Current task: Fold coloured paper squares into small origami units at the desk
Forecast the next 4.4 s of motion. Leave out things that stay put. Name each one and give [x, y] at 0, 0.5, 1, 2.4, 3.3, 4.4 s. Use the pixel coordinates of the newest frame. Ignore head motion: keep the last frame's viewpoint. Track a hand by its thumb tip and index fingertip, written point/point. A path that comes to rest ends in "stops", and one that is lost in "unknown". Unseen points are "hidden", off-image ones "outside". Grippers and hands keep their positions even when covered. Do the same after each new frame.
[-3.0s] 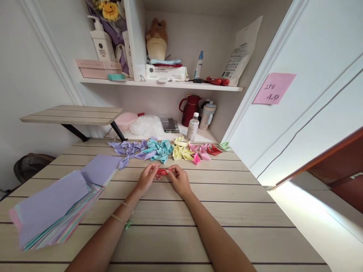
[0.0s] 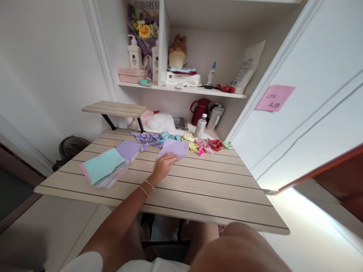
purple paper square: [175, 149] [184, 154] [186, 156] [176, 156] [177, 153] [177, 158]
left hand: [176, 162]/[180, 159] [183, 161]/[186, 160] [179, 156]/[179, 159] [166, 145]/[168, 145] [176, 154]/[177, 151] [177, 155]/[178, 150]

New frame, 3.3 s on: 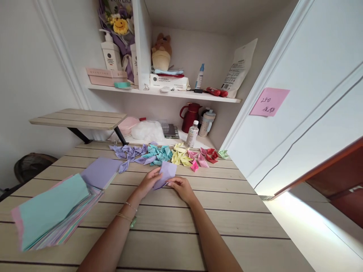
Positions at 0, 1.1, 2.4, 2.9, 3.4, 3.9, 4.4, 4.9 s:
purple paper square: [165, 174] [165, 180] [169, 177] [169, 179] [169, 178] [173, 181] [169, 179] [170, 176]
left hand: [164, 175]/[165, 169] [164, 176]/[166, 168] [171, 186]/[170, 173] [172, 187]/[170, 176] [167, 180]/[170, 175] [167, 183]/[173, 173] [166, 178]/[167, 173] [165, 174]/[164, 174]
right hand: [168, 185]/[167, 184] [169, 185]/[169, 183] [169, 179]/[172, 171] [170, 180]/[171, 171] [173, 181]/[169, 170] [175, 183]/[172, 171] [174, 178]/[173, 178] [178, 174]/[177, 173]

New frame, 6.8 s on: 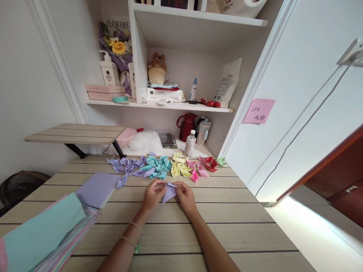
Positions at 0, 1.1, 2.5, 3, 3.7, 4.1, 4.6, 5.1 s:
right hand: [175, 188]/[172, 185] [174, 190]/[172, 184] [169, 194]/[168, 189] [169, 192]/[167, 187] [171, 190]/[169, 186] [171, 193]/[168, 185] [175, 190]/[172, 188] [172, 190]/[170, 186]

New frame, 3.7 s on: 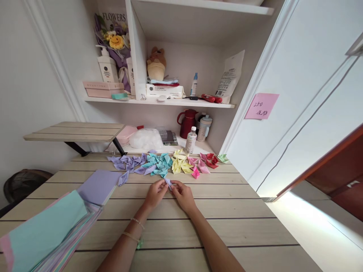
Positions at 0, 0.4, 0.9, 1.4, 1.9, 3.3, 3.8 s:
left hand: [169, 186]/[170, 184] [168, 188]/[170, 184] [171, 186]/[172, 181] [171, 188]/[172, 185] [170, 189]/[171, 188] [168, 184]/[166, 185] [167, 199]/[168, 188]

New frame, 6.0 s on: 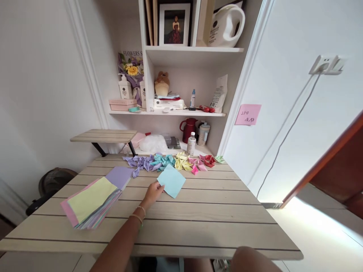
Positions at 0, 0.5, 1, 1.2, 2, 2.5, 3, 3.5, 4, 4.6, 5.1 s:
light blue paper square: [171, 181] [172, 182] [171, 182] [170, 187] [169, 183] [170, 186] [164, 183] [166, 182] [171, 184] [170, 183] [168, 186]
left hand: [165, 187]/[165, 188] [166, 188]/[166, 189] [166, 187]/[166, 186] [164, 183]/[165, 184] [162, 178]/[164, 176] [159, 175]/[160, 175] [158, 174]/[153, 172] [163, 181]/[161, 174] [169, 188]/[166, 176] [168, 184]/[168, 188] [166, 182]/[168, 180]

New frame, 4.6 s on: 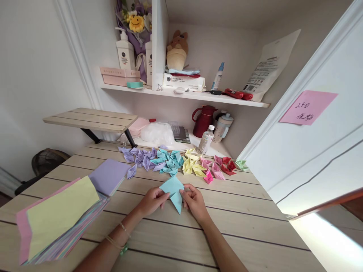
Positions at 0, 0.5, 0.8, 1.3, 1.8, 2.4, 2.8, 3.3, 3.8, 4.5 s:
light blue paper square: [174, 191] [170, 196] [171, 193] [174, 188] [174, 194] [172, 196] [176, 197] [177, 201] [178, 200] [171, 197]
left hand: [171, 196]/[170, 200] [168, 195]/[171, 189] [170, 201]/[172, 187] [171, 195]/[170, 187] [171, 191]/[171, 182] [173, 198]/[170, 183] [171, 193]/[169, 197] [173, 199]/[172, 198] [173, 198]/[172, 199] [169, 200]/[174, 188]
right hand: [181, 190]/[179, 191] [177, 200]/[177, 196] [176, 201]/[176, 198] [180, 190]/[179, 185] [182, 191]/[179, 191] [172, 208]/[176, 195] [176, 205]/[176, 189] [173, 208]/[174, 193] [176, 202]/[174, 193] [176, 205]/[171, 183]

